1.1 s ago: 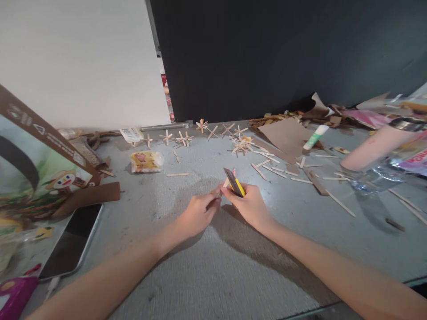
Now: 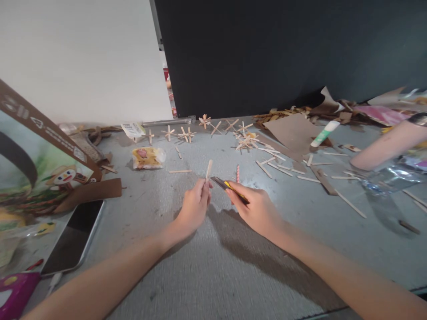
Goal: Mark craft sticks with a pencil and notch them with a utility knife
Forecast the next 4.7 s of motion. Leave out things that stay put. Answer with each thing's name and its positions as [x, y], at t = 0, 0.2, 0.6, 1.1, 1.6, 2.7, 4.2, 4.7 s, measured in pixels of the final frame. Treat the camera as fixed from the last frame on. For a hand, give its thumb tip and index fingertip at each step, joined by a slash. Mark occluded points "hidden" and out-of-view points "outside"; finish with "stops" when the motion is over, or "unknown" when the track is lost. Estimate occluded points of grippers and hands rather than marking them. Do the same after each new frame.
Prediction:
yellow utility knife: [234, 190] [234, 189] [234, 190] [231, 201] [243, 183] [241, 185] [230, 193] [229, 196]
wooden craft stick: [208, 173] [211, 173] [213, 174] [214, 175] [208, 174] [219, 193] [206, 176] [208, 176]
left hand: [209, 183]/[212, 192] [210, 184]/[213, 192] [209, 186]/[213, 193] [210, 188]/[211, 198] [208, 183]/[212, 190] [220, 189]/[207, 205] [212, 184]/[212, 198] [210, 186]/[213, 197]
right hand: [229, 192]/[223, 195] [229, 191]/[223, 195] [228, 192]/[222, 195] [226, 198]/[220, 204] [242, 186]/[232, 176] [227, 188]/[241, 199] [230, 198]/[220, 186] [230, 199]/[220, 185]

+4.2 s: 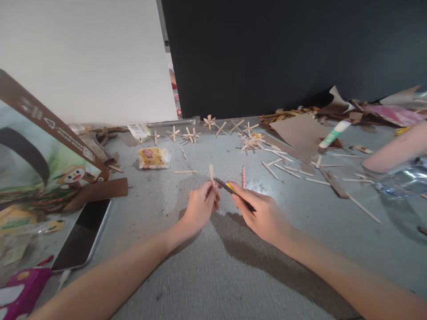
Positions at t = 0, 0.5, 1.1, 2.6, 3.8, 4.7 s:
yellow utility knife: [237, 194] [235, 197] [233, 196] [235, 194] [238, 192] [246, 185]
left hand: [218, 185]/[218, 198] [216, 186]/[219, 197] [216, 186]/[217, 200] [216, 183]/[216, 195] [218, 183]/[219, 191] [224, 183]/[218, 189]
right hand: [237, 199]/[226, 186] [236, 200]/[226, 186] [234, 200]/[224, 188] [232, 198]/[222, 187] [234, 191]/[229, 195] [238, 185]/[238, 182]

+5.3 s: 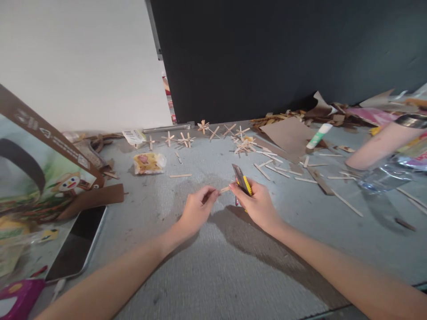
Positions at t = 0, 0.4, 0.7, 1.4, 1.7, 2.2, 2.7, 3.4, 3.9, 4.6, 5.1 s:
yellow utility knife: [244, 184] [237, 182] [231, 190] [231, 192] [231, 194] [232, 199] [233, 200] [236, 208] [243, 192] [237, 193] [251, 178]
wooden craft stick: [223, 190] [217, 182] [211, 177] [213, 178] [214, 179] [213, 179] [212, 180] [208, 177] [219, 185] [223, 186] [209, 180]
left hand: [218, 192]/[219, 197] [212, 191]/[216, 195] [209, 186]/[214, 192] [209, 189]/[212, 193] [208, 191]/[212, 194] [206, 191]/[210, 193] [207, 192]/[210, 195] [209, 183]/[209, 194] [220, 196]/[220, 201] [222, 200]/[222, 203] [215, 188]/[214, 186]
right hand: [231, 184]/[236, 192] [236, 183]/[236, 183] [228, 195]/[225, 198] [229, 196]/[222, 200] [227, 197]/[219, 198] [224, 196]/[223, 209] [222, 198]/[218, 204] [221, 194]/[221, 207] [224, 193]/[226, 195] [224, 193]/[222, 193] [244, 180]/[247, 184]

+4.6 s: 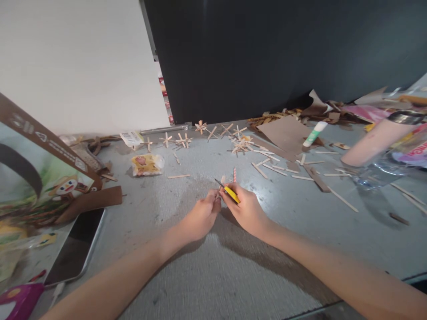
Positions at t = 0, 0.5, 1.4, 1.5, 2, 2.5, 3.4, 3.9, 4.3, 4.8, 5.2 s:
yellow utility knife: [231, 193] [247, 178] [246, 184] stops
wooden craft stick: [221, 186] [207, 180] [209, 180] [204, 180] [210, 181] [217, 186] [219, 191] [225, 191] [220, 185] [222, 186] [224, 187]
wooden craft stick: [259, 170] [259, 170] [248, 167] [238, 166] [215, 187] [215, 189] [216, 191] [211, 188] [208, 186] [207, 184] [201, 197]
left hand: [219, 200]/[220, 203] [213, 188]/[212, 187] [208, 183]/[206, 194] [206, 183]/[205, 192] [210, 192]/[212, 188] [212, 199]/[217, 193] [213, 205]/[219, 191] [210, 211]/[221, 190] [213, 202]/[217, 188] [214, 203]/[220, 189] [216, 203]/[222, 191]
right hand: [222, 193]/[220, 193] [241, 180]/[245, 183] [249, 168]/[249, 173] [240, 171]/[240, 176] [223, 195]/[218, 199] unknown

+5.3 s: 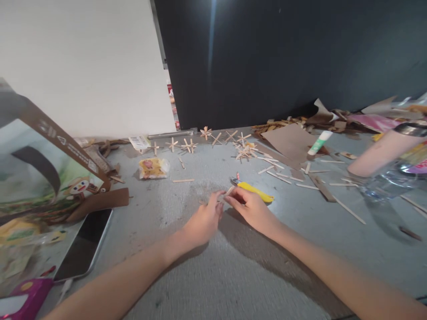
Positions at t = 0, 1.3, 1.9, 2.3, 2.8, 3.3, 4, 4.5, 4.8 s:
yellow utility knife: [253, 190] [253, 190] [246, 186] [259, 179] [271, 182] stops
pink pencil: [238, 179] [238, 179] [238, 179] [238, 179] [246, 193] [235, 181] [249, 190] [247, 190] [249, 183]
wooden craft stick: [228, 192] [232, 179] [222, 174] stops
wooden craft stick: hidden hidden [222, 208] [224, 210] [218, 205] [217, 202] [218, 202] [218, 202] [215, 197]
left hand: [220, 206]/[224, 195] [214, 211]/[212, 196] [224, 213]/[221, 198] [225, 215]/[223, 202] [220, 210]/[218, 200] [220, 209]/[217, 194] [225, 213]/[217, 193] [224, 212]/[219, 196] [215, 203]/[217, 205]
right hand: [224, 198]/[230, 203] [242, 178]/[240, 188] [239, 187]/[239, 182] [254, 176]/[252, 175] [239, 183]/[234, 182] [236, 177]/[237, 177] [228, 197]/[225, 202] [227, 197]/[231, 202] [229, 188]/[233, 194]

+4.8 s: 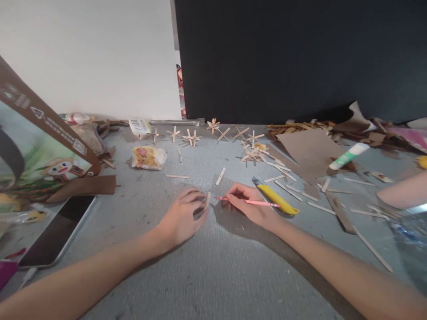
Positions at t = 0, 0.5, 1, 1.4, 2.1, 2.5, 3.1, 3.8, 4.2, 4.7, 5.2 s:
pink pencil: [248, 201] [249, 201] [248, 202] [250, 202] [247, 210] [248, 204] [263, 202] [264, 206] [249, 217] [250, 215] [248, 214]
wooden craft stick: [207, 202] [208, 203] [209, 202] [212, 208] [212, 207] [212, 206] [212, 207] stops
left hand: [206, 209]/[209, 211] [199, 202]/[207, 192] [210, 212]/[213, 206] [210, 214]/[213, 203] [213, 220]/[212, 197] [213, 220]/[212, 197] [214, 221]/[212, 197] [214, 221]/[213, 198] [215, 225]/[219, 204] [215, 224]/[217, 200] [215, 224]/[216, 199]
right hand: [224, 197]/[228, 203] [226, 192]/[222, 200] [226, 194]/[220, 203] [224, 196]/[220, 202] [220, 208]/[222, 212] [225, 194]/[225, 197] [236, 197]/[247, 218] [242, 189]/[239, 204] [228, 208]/[223, 208] [225, 212]/[227, 215] [222, 213]/[227, 217]

